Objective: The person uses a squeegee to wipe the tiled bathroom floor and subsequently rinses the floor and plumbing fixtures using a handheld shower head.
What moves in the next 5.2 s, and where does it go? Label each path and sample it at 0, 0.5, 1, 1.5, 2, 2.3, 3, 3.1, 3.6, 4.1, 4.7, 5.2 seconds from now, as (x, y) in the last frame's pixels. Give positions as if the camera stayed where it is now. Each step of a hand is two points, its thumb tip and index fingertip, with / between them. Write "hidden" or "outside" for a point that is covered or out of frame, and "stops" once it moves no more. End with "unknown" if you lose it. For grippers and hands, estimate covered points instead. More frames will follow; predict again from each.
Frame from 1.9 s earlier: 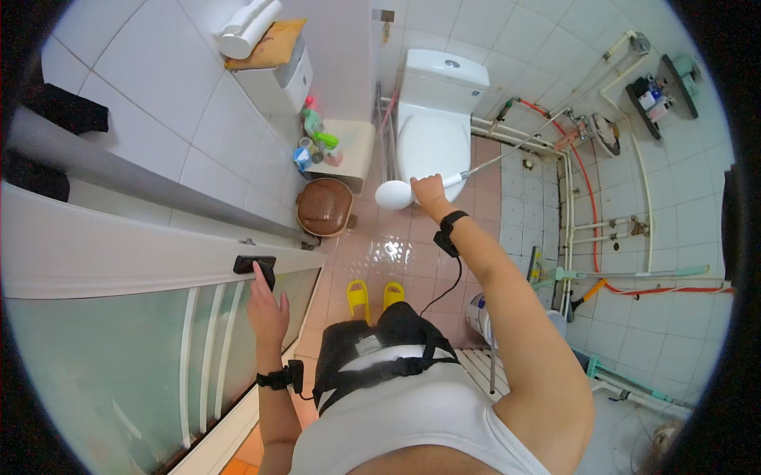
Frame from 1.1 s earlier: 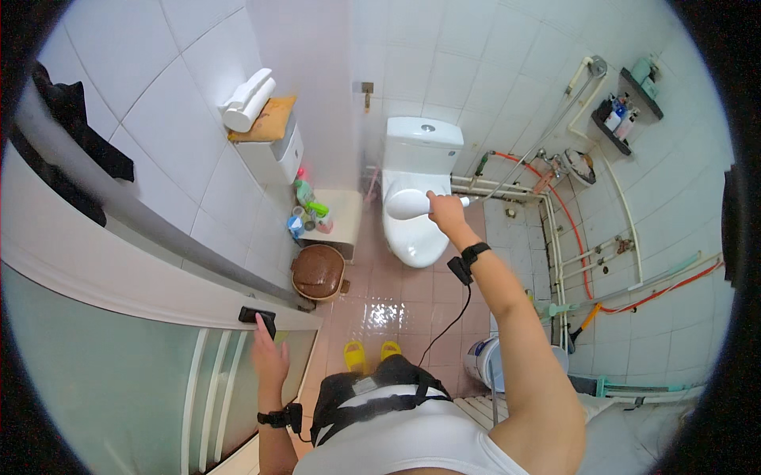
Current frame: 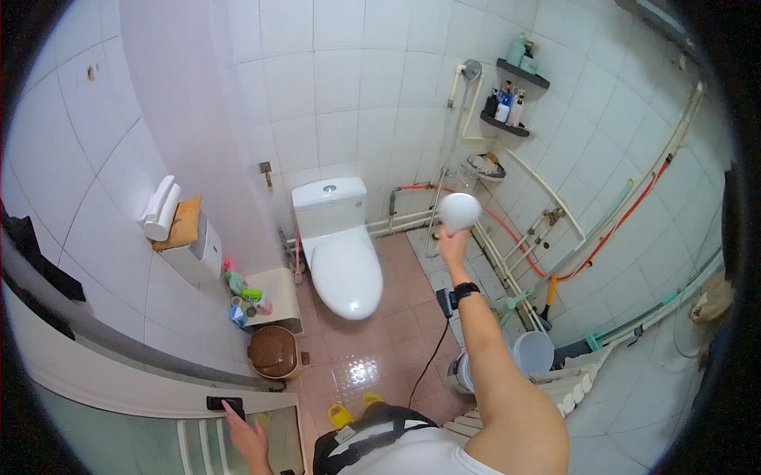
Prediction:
white handheld shower head: (457, 217) (494, 200) (521, 205) (513, 219) (518, 245) (520, 260) (507, 299) (510, 307) (502, 332) (480, 344) (470, 338) (442, 286)
right hand: (443, 226)/(461, 216) (486, 212)/(503, 200) (505, 210)/(520, 208) (501, 229)/(515, 226) (499, 250)/(508, 250) (503, 258)/(507, 262) (504, 288)/(495, 293) (508, 294)/(497, 297) (503, 317)/(492, 317) (466, 337)/(468, 337) (465, 326)/(455, 333) (443, 299)/(449, 288)

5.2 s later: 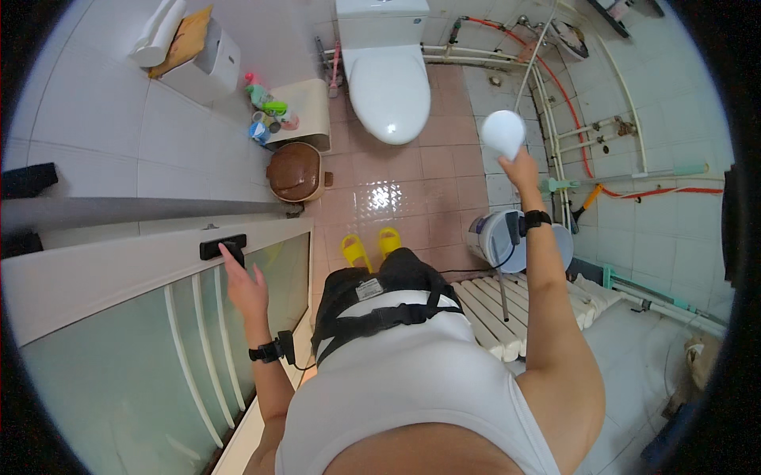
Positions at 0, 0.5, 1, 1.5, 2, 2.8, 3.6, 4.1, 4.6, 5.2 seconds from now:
white handheld shower head: (505, 139) (398, 212) (424, 232) (492, 219) (539, 200) (558, 179) (571, 257) (574, 264) (618, 256) (624, 232)
right hand: (503, 154)/(513, 145) (414, 211)/(408, 198) (428, 217)/(429, 216) (496, 202)/(498, 202) (542, 183)/(543, 182) (541, 172)/(542, 176) (580, 245)/(568, 241) (579, 248)/(569, 248) (616, 237)/(611, 239) (614, 217)/(612, 220)

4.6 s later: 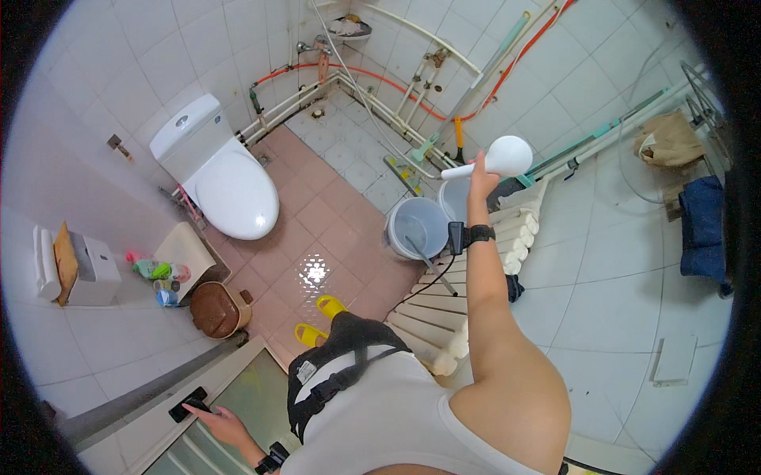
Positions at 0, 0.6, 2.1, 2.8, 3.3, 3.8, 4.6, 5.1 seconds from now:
white handheld shower head: (497, 160) (485, 137) (446, 110) (461, 140) (461, 138) (423, 122) (386, 123) (375, 36)
right hand: (480, 148)/(480, 154) (465, 136)/(467, 140) (432, 113)/(447, 103) (454, 123)/(446, 132) (451, 122)/(448, 132) (415, 136)/(422, 120) (391, 137)/(386, 111) (363, 48)/(379, 29)

